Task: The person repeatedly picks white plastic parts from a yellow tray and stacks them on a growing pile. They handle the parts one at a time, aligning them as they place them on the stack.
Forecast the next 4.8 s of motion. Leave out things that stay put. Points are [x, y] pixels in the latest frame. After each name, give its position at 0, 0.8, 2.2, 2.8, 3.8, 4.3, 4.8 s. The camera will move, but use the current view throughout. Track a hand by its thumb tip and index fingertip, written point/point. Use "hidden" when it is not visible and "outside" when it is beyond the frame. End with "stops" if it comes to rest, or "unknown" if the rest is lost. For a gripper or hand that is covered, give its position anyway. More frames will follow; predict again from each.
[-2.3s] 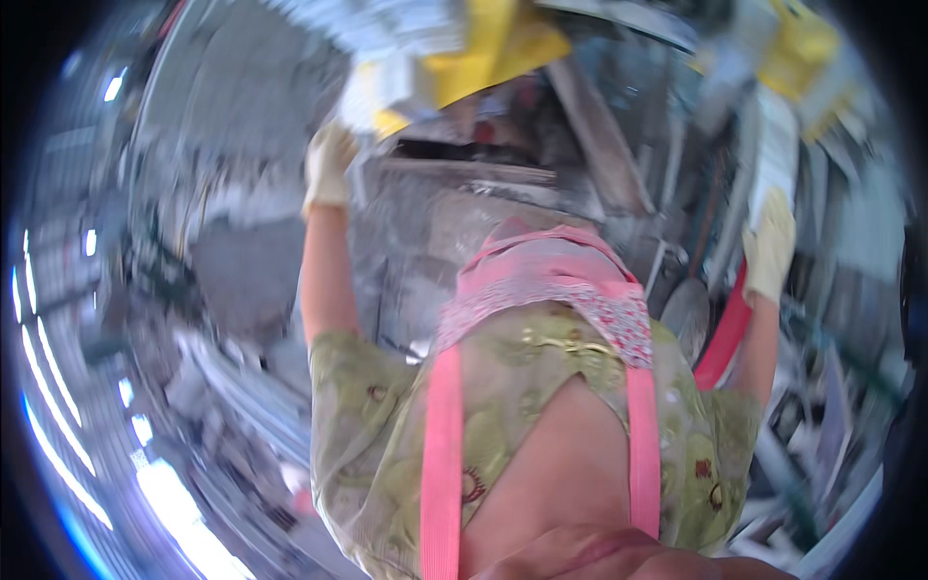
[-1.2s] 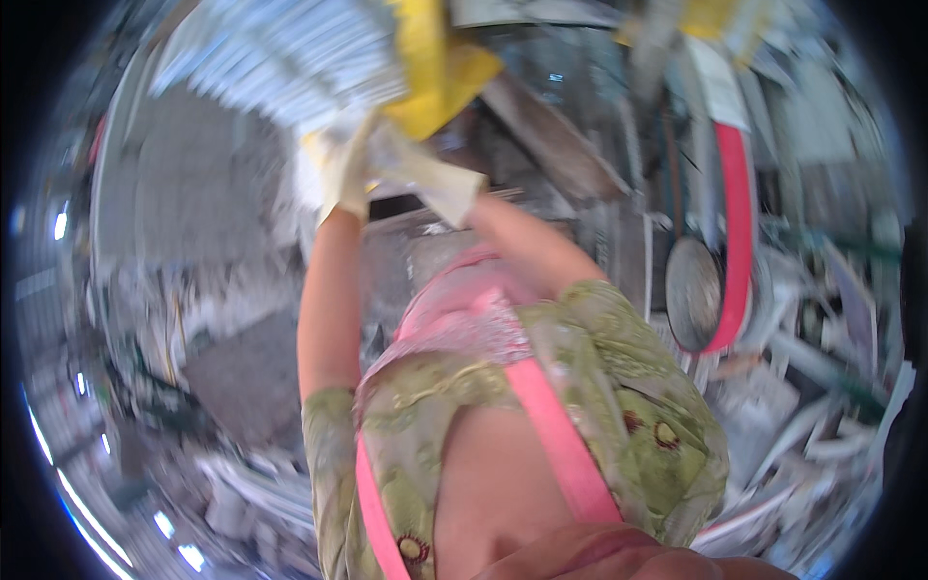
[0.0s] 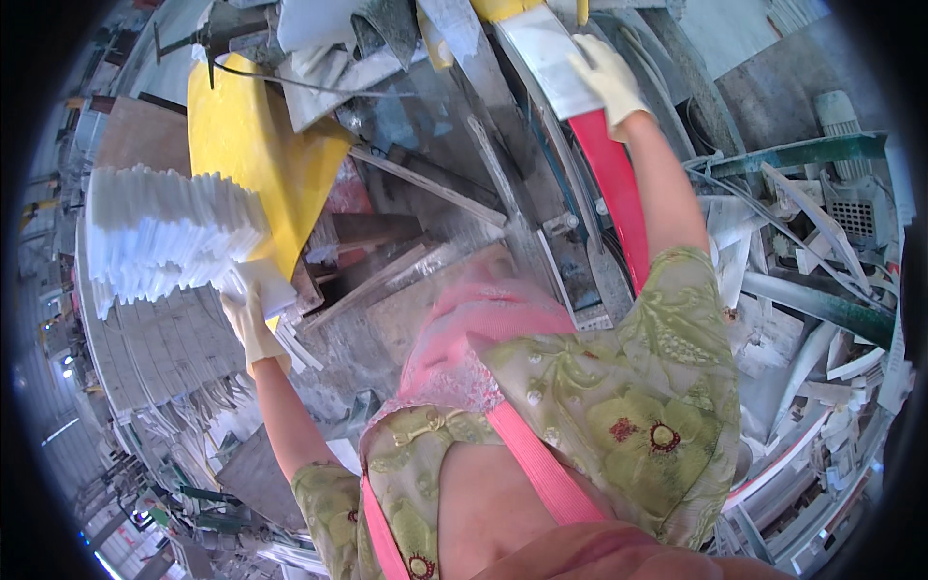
small bunch of white tiles: [563, 75] [576, 117] [589, 124] [348, 191] [284, 284] hidden hidden
left hand: [254, 281]/[222, 289] [259, 280]/[223, 288] [252, 276]/[230, 277] [267, 268]/[244, 272] [283, 282]/[236, 265] [244, 302]/[216, 304] [234, 315]/[245, 310]
right hand: [564, 63]/[570, 40] [530, 94]/[547, 59] [584, 131]/[575, 94] [351, 184]/[348, 158] [291, 330]/[282, 282] [240, 256]/[237, 256] [244, 253]/[248, 248]

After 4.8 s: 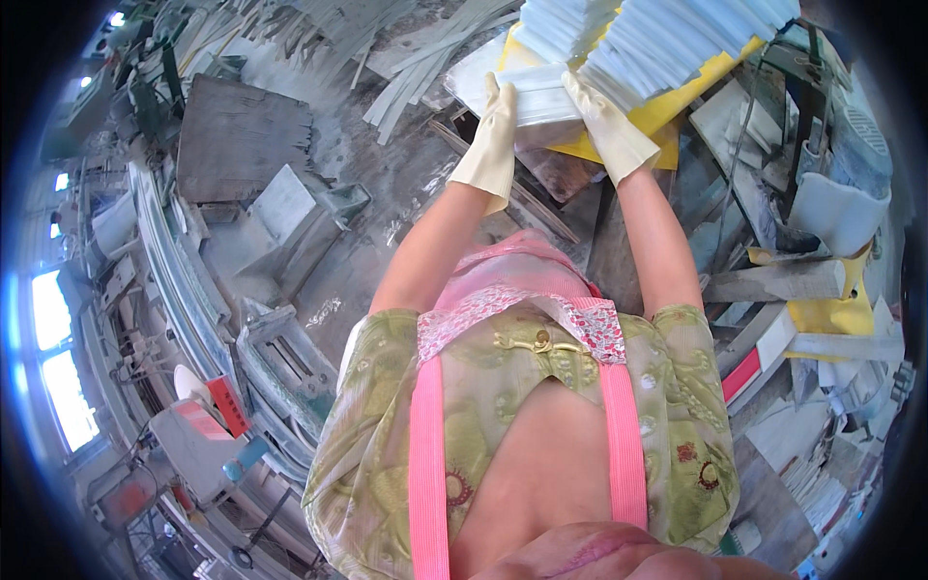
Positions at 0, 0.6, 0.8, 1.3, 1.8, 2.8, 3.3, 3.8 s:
stack of white stone tiles: [539, 103] [532, 97] [546, 92] [559, 92] [509, 81] [253, 127] [393, 25] outside
left hand: [510, 79]/[493, 78] [538, 95]/[489, 63] [543, 141]/[526, 74] [589, 126]/[565, 66] [514, 121]/[490, 74] [259, 124]/[240, 112] [381, 27]/[398, 5] outside
right hand: [580, 80]/[569, 71] [570, 94]/[573, 69] [563, 88]/[558, 76] [579, 88]/[569, 67] [532, 42]/[535, 31] [427, 25]/[430, 27] [397, 98]/[401, 108] [377, 112]/[378, 124]

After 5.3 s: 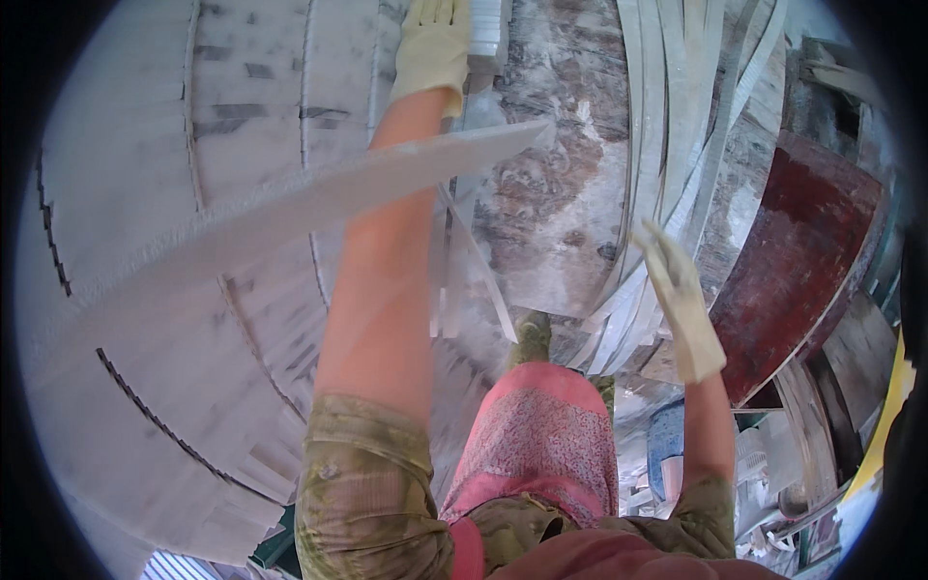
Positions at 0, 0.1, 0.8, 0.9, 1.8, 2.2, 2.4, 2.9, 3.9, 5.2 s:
stack of white stone tiles: [476, 29] [482, 27] [455, 38] [457, 39] [463, 22] [466, 30] [467, 34] [467, 34] [447, 41] [470, 22]
left hand: [457, 47]/outside [474, 64]/[466, 14] [430, 255]/[419, 235] [432, 253]/[419, 231] [437, 251]/[427, 235] [434, 252]/[430, 237] [434, 249]/[431, 235] [436, 247]/[433, 230] [440, 251]/[433, 233] [492, 394]/[483, 378]
right hand: [646, 252]/[644, 225] [639, 210]/[636, 181] [472, 61]/[484, 13] [474, 64]/[462, 21] [432, 22]/outside [449, 26]/outside [510, 29]/[504, 4] [495, 25]/[494, 23] [443, 34]/outside [708, 431]/[704, 419]

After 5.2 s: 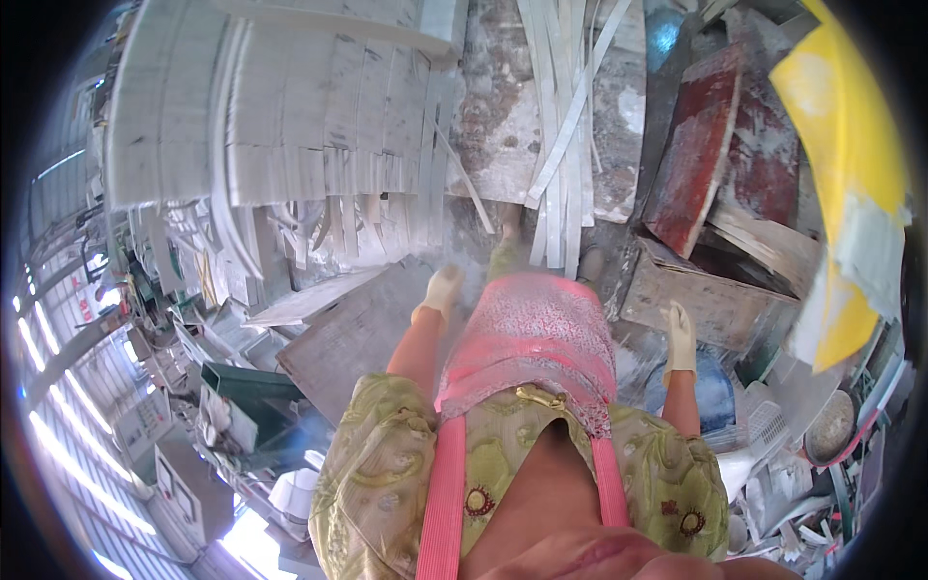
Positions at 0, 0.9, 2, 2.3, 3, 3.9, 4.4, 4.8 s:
small bunch of white tiles: hidden hidden [884, 422] [884, 422] [876, 403] [899, 361] [879, 355] [841, 307]
left hand: [463, 270]/[459, 266] [581, 278]/[575, 265] [843, 423]/[844, 398] [863, 396]/[855, 389] [870, 403]/[865, 392] [867, 383]/[862, 373] [871, 370]/[858, 345] [865, 334]/[854, 297]
right hand: [674, 308]/[670, 302] [676, 427]/[673, 423] [846, 411]/[843, 399] [860, 427]/[857, 407] [872, 405]/[883, 400] [888, 380]/[899, 372] [885, 372]/[881, 348] [827, 308]/[836, 274]

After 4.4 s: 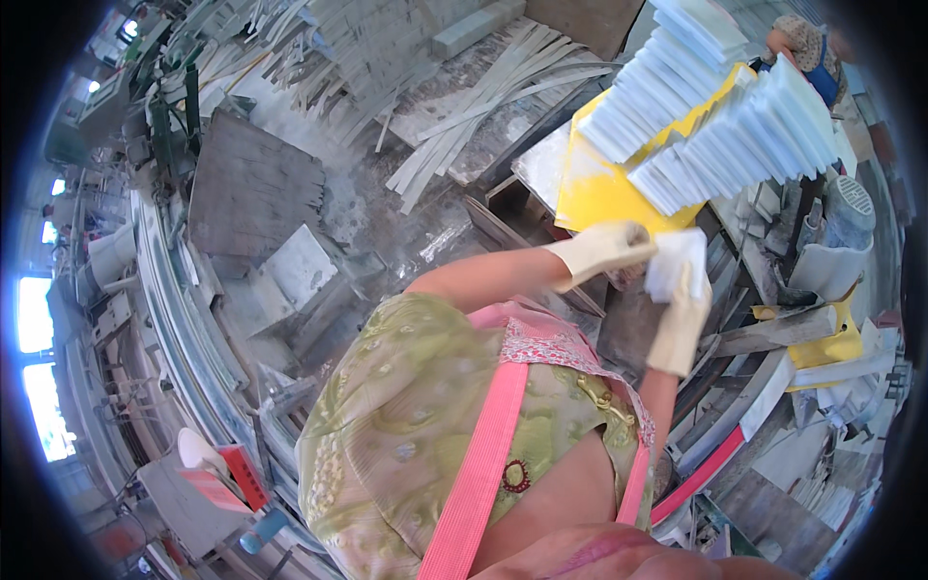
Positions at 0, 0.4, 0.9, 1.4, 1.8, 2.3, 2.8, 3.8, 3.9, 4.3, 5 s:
small bunch of white tiles: [677, 265] [603, 189] [592, 188] [596, 204] [602, 195] [599, 188] [597, 189] [597, 192] [597, 190] [597, 187] [590, 192]
left hand: [657, 253]/[644, 260] [631, 201]/[618, 179] [611, 179]/[604, 158] [609, 188]/[598, 172] [620, 193]/[604, 191] [616, 185]/[597, 181] [616, 187]/[598, 183] [617, 186]/[599, 183] [617, 185]/[598, 183] [616, 184]/[597, 182] [594, 175]/[587, 164]
right hand: [688, 270]/[680, 261] [593, 202]/[610, 187] [721, 389]/[728, 378] [724, 453]/[731, 446] [716, 441]/[731, 436] [714, 438]/[724, 435] [713, 442]/[722, 439] [709, 449]/[716, 445] [710, 450]/[717, 446] [706, 452]/[713, 448] [695, 448]/[731, 441]

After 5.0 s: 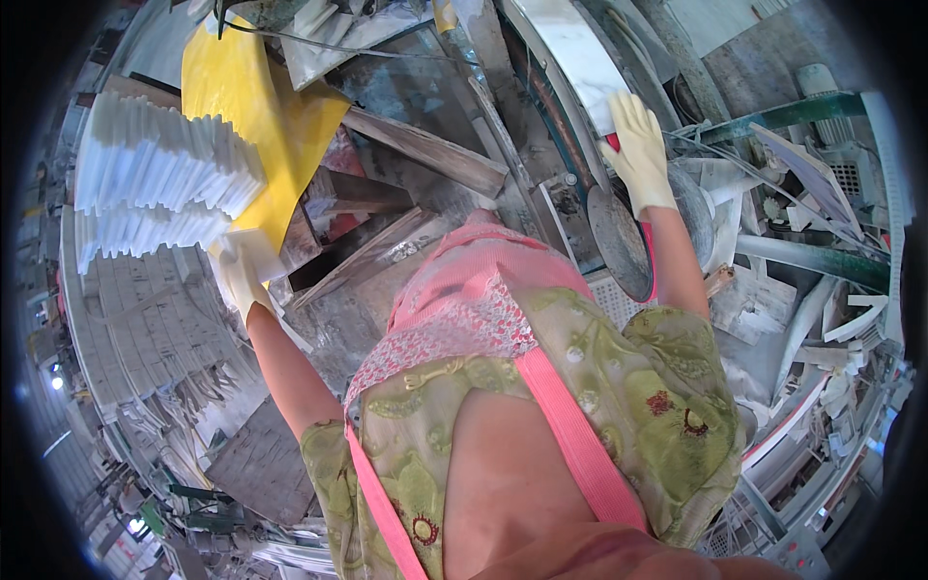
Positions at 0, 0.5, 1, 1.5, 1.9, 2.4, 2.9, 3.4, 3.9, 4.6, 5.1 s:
small bunch of white tiles: [608, 106] [554, 67] [562, 57] [311, 182] [237, 246] hidden hidden hidden hidden hidden hidden
left hand: [240, 244]/[238, 240] [243, 233]/[248, 238] [232, 226]/[247, 235] [248, 235]/[254, 237] [235, 228]/[252, 235] [252, 224]/[247, 232] [251, 218]/[236, 229] [248, 227]/[231, 236] [241, 230]/[229, 235] [237, 218]/[205, 232] [241, 219]/[215, 229]
right hand: [605, 145]/[612, 94] [596, 85]/[588, 59] [591, 71]/[571, 34] [359, 114]/[364, 109] [243, 238]/[248, 209] [309, 188]/[304, 173] [576, 70]/[585, 56] [564, 100]/[581, 74] [582, 101]/[584, 87] [586, 69]/[597, 50] [564, 75]/[577, 51]

